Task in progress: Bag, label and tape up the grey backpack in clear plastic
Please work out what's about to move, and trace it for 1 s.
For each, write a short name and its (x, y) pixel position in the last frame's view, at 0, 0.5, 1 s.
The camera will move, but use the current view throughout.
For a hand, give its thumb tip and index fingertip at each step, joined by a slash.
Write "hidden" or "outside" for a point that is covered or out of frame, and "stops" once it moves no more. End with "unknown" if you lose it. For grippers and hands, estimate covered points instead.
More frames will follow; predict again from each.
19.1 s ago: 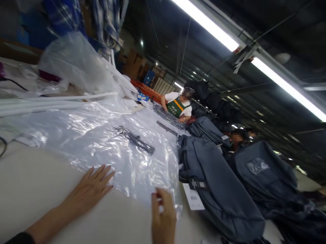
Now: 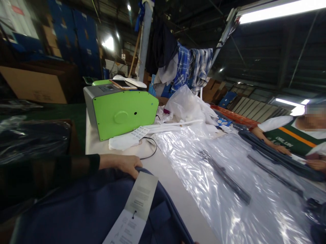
grey backpack with paper hang tags: (99, 213) (107, 213) (104, 234)
left hand: (140, 180)/(138, 178) (141, 185)/(148, 183) (144, 181)/(145, 173)

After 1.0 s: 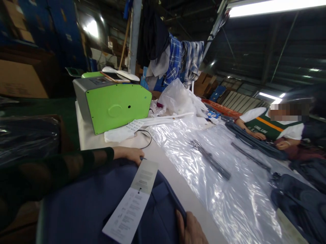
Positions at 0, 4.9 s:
left hand: (141, 167)/(142, 161) (40, 98)/(67, 96)

